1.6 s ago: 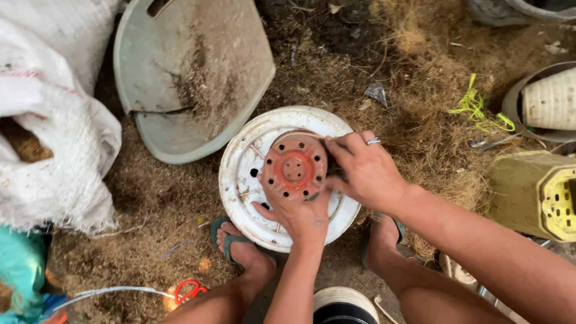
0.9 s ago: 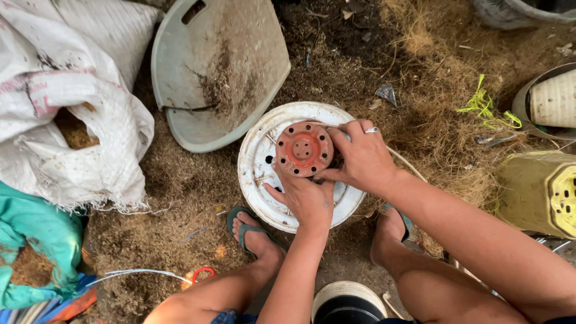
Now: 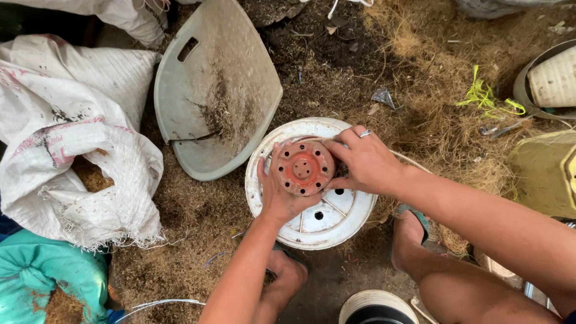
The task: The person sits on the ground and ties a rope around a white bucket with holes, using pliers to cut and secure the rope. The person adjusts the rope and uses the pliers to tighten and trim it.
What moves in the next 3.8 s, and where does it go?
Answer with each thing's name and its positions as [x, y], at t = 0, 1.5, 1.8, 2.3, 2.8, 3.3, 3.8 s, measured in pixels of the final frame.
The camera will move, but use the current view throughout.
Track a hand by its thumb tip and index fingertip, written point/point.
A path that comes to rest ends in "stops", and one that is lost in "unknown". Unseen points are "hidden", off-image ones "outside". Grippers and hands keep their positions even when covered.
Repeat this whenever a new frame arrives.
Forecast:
small terracotta-colored plastic pot: [303, 167] [304, 166] [297, 164] [292, 161] [291, 156] [292, 153] [292, 151]
stiff tan rope length: [407, 159] [326, 139] [320, 137] stops
left hand: [322, 197]/[297, 150] [329, 190]/[284, 158] [328, 183]/[283, 155] [326, 172]/[272, 161] [324, 169]/[272, 164] [326, 165]/[272, 169] [326, 160]/[272, 171]
right hand: [334, 189]/[325, 142] [341, 170]/[338, 139] [337, 162]/[344, 143] [333, 151]/[334, 138] [332, 149]/[328, 137] [334, 147]/[326, 137] [331, 148]/[324, 137]

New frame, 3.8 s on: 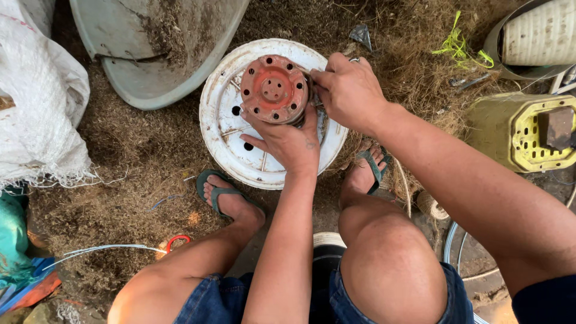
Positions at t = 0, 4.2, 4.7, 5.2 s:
small terracotta-colored plastic pot: [275, 90] hidden hidden [351, 122]
left hand: [312, 106]/[249, 112] [294, 222]/[263, 214] unknown

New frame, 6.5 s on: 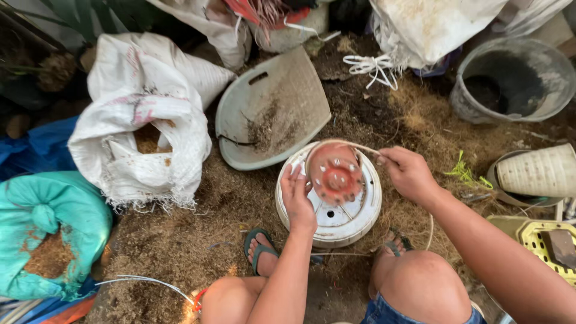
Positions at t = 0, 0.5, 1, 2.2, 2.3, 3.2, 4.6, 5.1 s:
small terracotta-colored plastic pot: [335, 173] [356, 183] [363, 184] [404, 145] stops
stiff tan rope length: [369, 149] [395, 178] [415, 186] [403, 160] [376, 155] hidden [374, 177] [399, 152]
left hand: [304, 177]/[294, 161] [378, 236]/[337, 166] [361, 213]/[346, 170] [335, 186]/[341, 180] [331, 184]/[335, 175] [284, 141]/[293, 132] [309, 183]/[317, 172] [335, 164]/[333, 144]
right hand: [380, 161]/[377, 156] [413, 190]/[405, 188] [436, 179]/[413, 194] [437, 192]/[429, 195] [413, 216]/[414, 228] [327, 191]/[329, 193] [382, 213]/[369, 192] [397, 183]/[387, 170]

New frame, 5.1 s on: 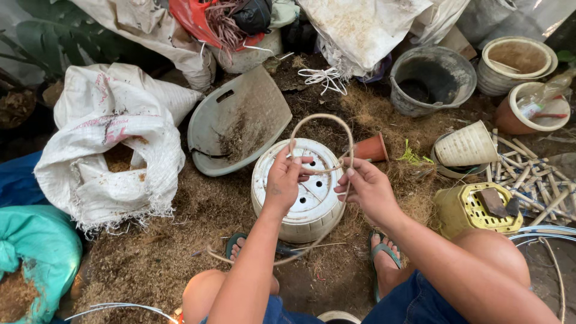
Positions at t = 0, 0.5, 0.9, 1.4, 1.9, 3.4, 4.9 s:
stiff tan rope length: [348, 144] [343, 157] [263, 183] [293, 154] [298, 152] [309, 151] [318, 171]
left hand: [297, 159]/[295, 144] [319, 191]/[308, 183] [258, 167]/[264, 158] [285, 177]/[290, 175] [269, 184]/[281, 192] [252, 187]/[253, 189] [286, 196]/[290, 191]
right hand: [350, 170]/[342, 162] [347, 156]/[344, 147] [340, 173]/[320, 183] [336, 186]/[324, 191] [304, 217]/[314, 227] [469, 283]/[480, 286] [517, 208]/[510, 205]

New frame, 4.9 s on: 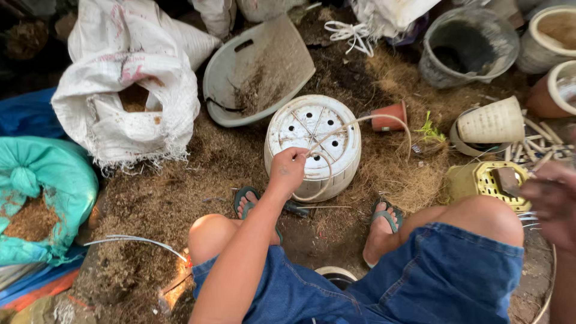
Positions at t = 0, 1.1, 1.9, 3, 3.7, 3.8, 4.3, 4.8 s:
stiff tan rope length: [337, 131] [335, 124] [323, 126] [236, 153] [350, 85] [344, 89] [333, 96] [335, 90]
grey metal pliers: [540, 191] [323, 152] [312, 155] [224, 208] [333, 118] [333, 115] [327, 120] [326, 119]
left hand: [303, 154]/[307, 150] [301, 153]/[303, 153] [294, 151]/[299, 151] [207, 216]/[212, 218] [315, 120]/[318, 122] [316, 117]/[321, 120] [311, 117]/[318, 122] [310, 116]/[316, 122]
right hand: [547, 175]/[539, 172] [338, 177]/[328, 144] [324, 172]/[318, 155] [251, 223]/[240, 207] [350, 140]/[339, 109] [351, 136]/[339, 104] [346, 140]/[331, 110] [343, 138]/[329, 109]

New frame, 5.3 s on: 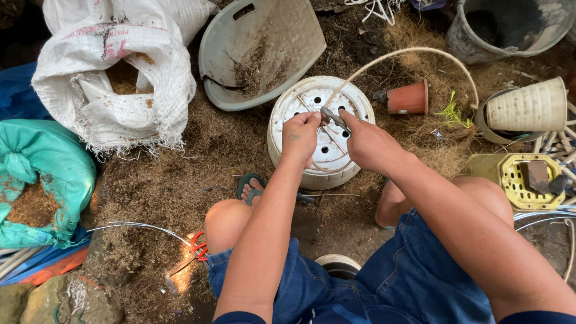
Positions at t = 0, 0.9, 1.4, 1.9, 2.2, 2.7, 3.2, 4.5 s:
stiff tan rope length: [347, 83] [338, 78] [330, 76] [319, 76] [312, 79] [306, 78] [327, 69] [341, 76]
grey metal pliers: [334, 118] [326, 117] [319, 115] [316, 114] [316, 117] [312, 111] [361, 84] hidden
left hand: [317, 114]/[324, 120] [310, 112]/[316, 118] [305, 112]/[311, 120] [298, 106]/[304, 129] [300, 106]/[306, 133] [305, 107]/[313, 117] [290, 99]/[294, 92] [302, 110]/[310, 103]
right hand: [353, 139]/[343, 111] [348, 138]/[339, 108] [342, 135]/[336, 106] [338, 132]/[332, 104] [336, 132]/[331, 106] [335, 127]/[330, 102] [384, 113]/[384, 70] [338, 109]/[331, 110]

